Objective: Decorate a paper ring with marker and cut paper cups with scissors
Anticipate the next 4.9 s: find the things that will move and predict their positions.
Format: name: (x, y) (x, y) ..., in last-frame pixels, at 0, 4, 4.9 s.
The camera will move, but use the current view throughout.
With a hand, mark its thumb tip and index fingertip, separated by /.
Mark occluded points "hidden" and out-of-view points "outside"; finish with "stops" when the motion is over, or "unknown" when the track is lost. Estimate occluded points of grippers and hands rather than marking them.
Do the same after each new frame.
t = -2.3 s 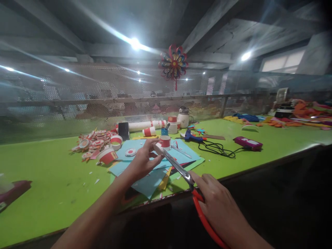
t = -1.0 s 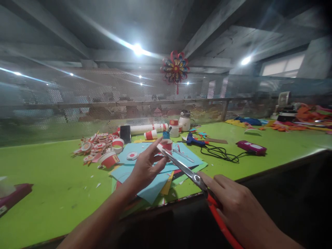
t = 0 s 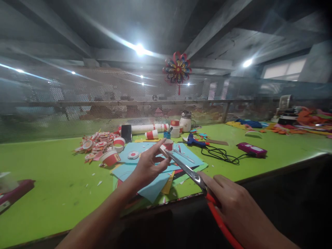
round white paper cup bottom: (163, 149) (162, 171) (162, 171)
left hand: (170, 159)/(168, 139) (163, 160)/(168, 177) (164, 160)/(168, 178)

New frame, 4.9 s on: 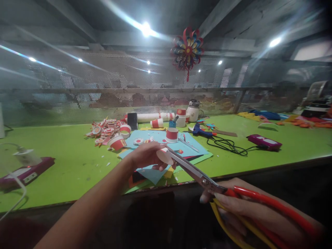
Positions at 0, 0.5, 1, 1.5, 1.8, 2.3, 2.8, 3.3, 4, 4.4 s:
large scissors with red and yellow handles: hidden (215, 188) (216, 188) (216, 189) (220, 192) (210, 192) (204, 192) (202, 189) (204, 191) (205, 191)
round white paper cup bottom: (164, 156) (165, 157) (166, 158) (165, 158) (166, 156) (172, 143) stops
left hand: (167, 146)/(171, 164) (168, 147)/(171, 164) (168, 148)/(175, 164) (168, 147)/(174, 164) (169, 147)/(175, 160) (169, 143)/(179, 138) (170, 143)/(178, 136) (170, 145)/(178, 138) stops

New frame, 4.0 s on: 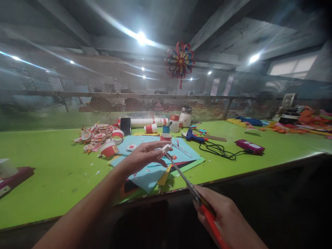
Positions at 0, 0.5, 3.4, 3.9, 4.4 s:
large scissors with red and yellow handles: (198, 197) (198, 197) (214, 199) (215, 206) (224, 222)
round white paper cup bottom: (165, 149) (165, 149) (161, 168) (162, 167) (165, 162)
left hand: (164, 153)/(172, 146) (166, 154)/(173, 147) (162, 158)/(165, 176) (163, 159)/(164, 175) (163, 155)/(173, 164)
right hand: (201, 213)/(184, 199) (200, 210)/(185, 201) (216, 214)/(210, 216) (211, 215)/(209, 220) (223, 240)/(214, 235)

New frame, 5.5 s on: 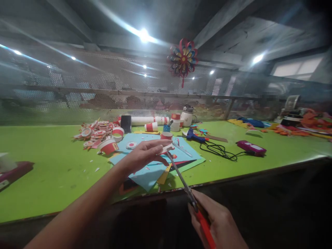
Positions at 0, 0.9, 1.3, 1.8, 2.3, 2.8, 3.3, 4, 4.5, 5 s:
large scissors with red and yellow handles: (192, 201) (193, 201) (193, 200) (192, 197) (192, 198) (194, 197) (195, 196) (202, 201) (186, 167) (175, 143)
round white paper cup bottom: (167, 149) (167, 149) (167, 148) (167, 148) (166, 147) (166, 147) (166, 147) (164, 148) (161, 147) (159, 148)
left hand: (164, 149)/(173, 144) (165, 149)/(175, 145) (164, 149)/(174, 144) (164, 148)/(174, 143) (164, 148)/(174, 143) (164, 149)/(174, 143) (164, 148)/(174, 144) (161, 145)/(172, 141) (158, 140)/(168, 140) (157, 138)/(166, 137)
right hand: (196, 213)/(189, 214) (196, 214)/(186, 207) (196, 213)/(182, 200) (199, 213)/(184, 195) (199, 215)/(183, 195) (198, 212)/(185, 197) (198, 209)/(185, 198) (197, 208)/(193, 213) unknown

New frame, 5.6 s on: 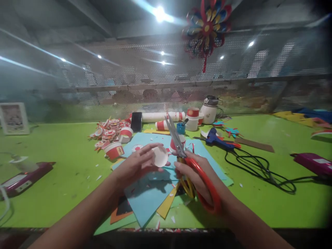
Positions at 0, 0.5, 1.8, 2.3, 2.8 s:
large scissors with red and yellow handles: (182, 155) (178, 148) (173, 132) (168, 157) hidden
round white paper cup bottom: (160, 157) (158, 153) (146, 133) (135, 129) (142, 133)
left hand: (155, 151)/(163, 145) (162, 161)/(166, 146) (141, 130)/(147, 128) (129, 128)/(136, 123) (138, 134)/(144, 126)
right hand: (175, 161)/(175, 162) (170, 154)/(169, 154) (166, 141)/(165, 134) (168, 154)/(166, 175) unknown

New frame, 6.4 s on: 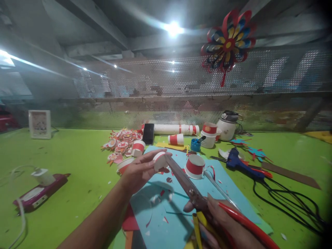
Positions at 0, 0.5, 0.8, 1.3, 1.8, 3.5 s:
right hand: (205, 195)/(187, 212) (203, 195)/(186, 210) (203, 194)/(183, 204) (204, 192)/(185, 207) (200, 200)/(197, 233) unknown

